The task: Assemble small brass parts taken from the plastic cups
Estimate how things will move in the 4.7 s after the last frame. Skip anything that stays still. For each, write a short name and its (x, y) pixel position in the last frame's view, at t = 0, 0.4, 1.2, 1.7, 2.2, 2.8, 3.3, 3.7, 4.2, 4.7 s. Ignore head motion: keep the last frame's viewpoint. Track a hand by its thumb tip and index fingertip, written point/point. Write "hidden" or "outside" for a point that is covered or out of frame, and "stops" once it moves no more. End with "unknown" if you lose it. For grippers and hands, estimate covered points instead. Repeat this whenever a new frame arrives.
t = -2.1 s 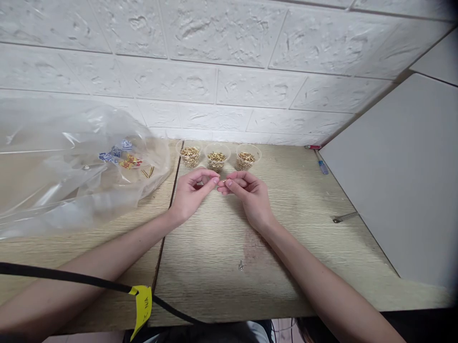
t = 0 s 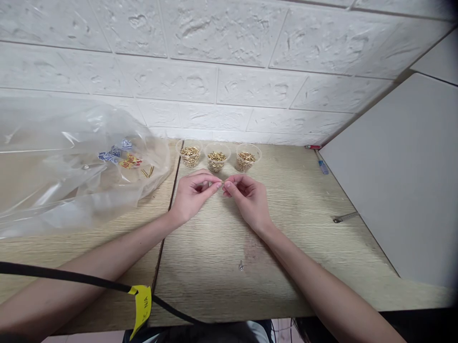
left hand: (223, 184)/(223, 185) (223, 186)/(224, 188) (223, 185)/(226, 184) (224, 188)/(225, 188) (223, 186)/(225, 187) (216, 180)/(215, 188) (222, 189)/(217, 193) (219, 192)/(215, 198) (220, 193)/(216, 199) (220, 190)/(217, 195)
right hand: (225, 182)/(225, 185) (224, 185)/(224, 192) (223, 183)/(224, 188) (226, 185)/(225, 192) (224, 186)/(224, 192) (225, 183)/(224, 184) (229, 185)/(224, 187) (228, 187)/(222, 191) (227, 189)/(221, 194) (223, 186)/(221, 189)

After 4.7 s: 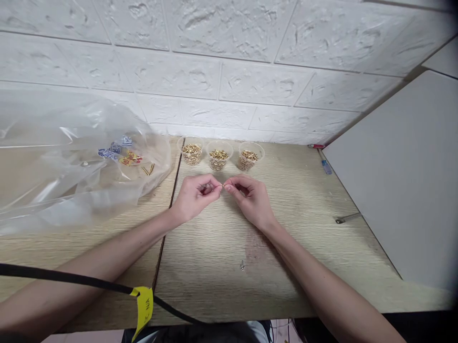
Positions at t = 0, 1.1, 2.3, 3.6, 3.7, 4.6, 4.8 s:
left hand: (222, 189)/(218, 194) (224, 192)/(219, 196) (223, 183)/(220, 180) (222, 188)/(213, 190) (222, 188)/(212, 190) (226, 184)/(223, 182) (225, 185)/(223, 185)

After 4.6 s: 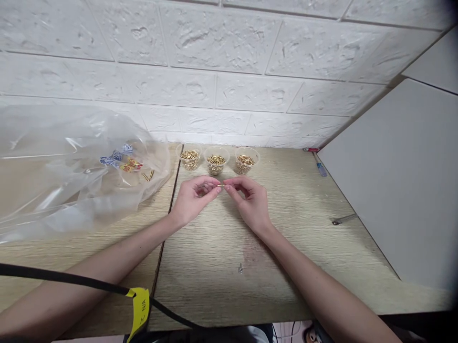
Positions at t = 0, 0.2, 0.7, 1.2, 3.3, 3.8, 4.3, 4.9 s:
left hand: (223, 188)/(221, 186) (222, 189)/(221, 189) (221, 193)/(220, 197) (222, 191)/(221, 192) (185, 146)/(187, 152) (185, 154)/(190, 158) (192, 148)/(188, 152) (216, 188)/(207, 190)
right hand: (225, 186)/(222, 185) (224, 185)/(224, 185) (224, 190)/(224, 196) (222, 188)/(223, 192) (225, 190)/(224, 194) (226, 191)/(221, 194) (227, 191)/(222, 194) (226, 185)/(225, 186)

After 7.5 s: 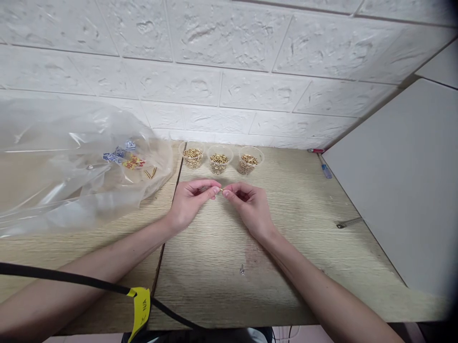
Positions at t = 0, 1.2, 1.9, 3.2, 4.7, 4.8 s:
left hand: (221, 189)/(221, 187) (222, 190)/(221, 187) (222, 189)/(221, 188) (219, 191)/(219, 202) (220, 193)/(218, 206) (220, 190)/(219, 201)

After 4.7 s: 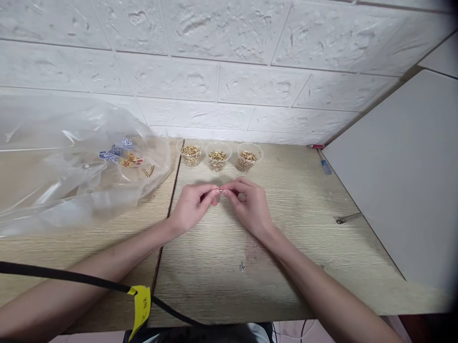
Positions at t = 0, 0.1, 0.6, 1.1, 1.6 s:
left hand: (219, 191)/(217, 204) (219, 188)/(218, 199) (219, 190)/(219, 187) (220, 196)/(219, 204) (222, 193)/(219, 202)

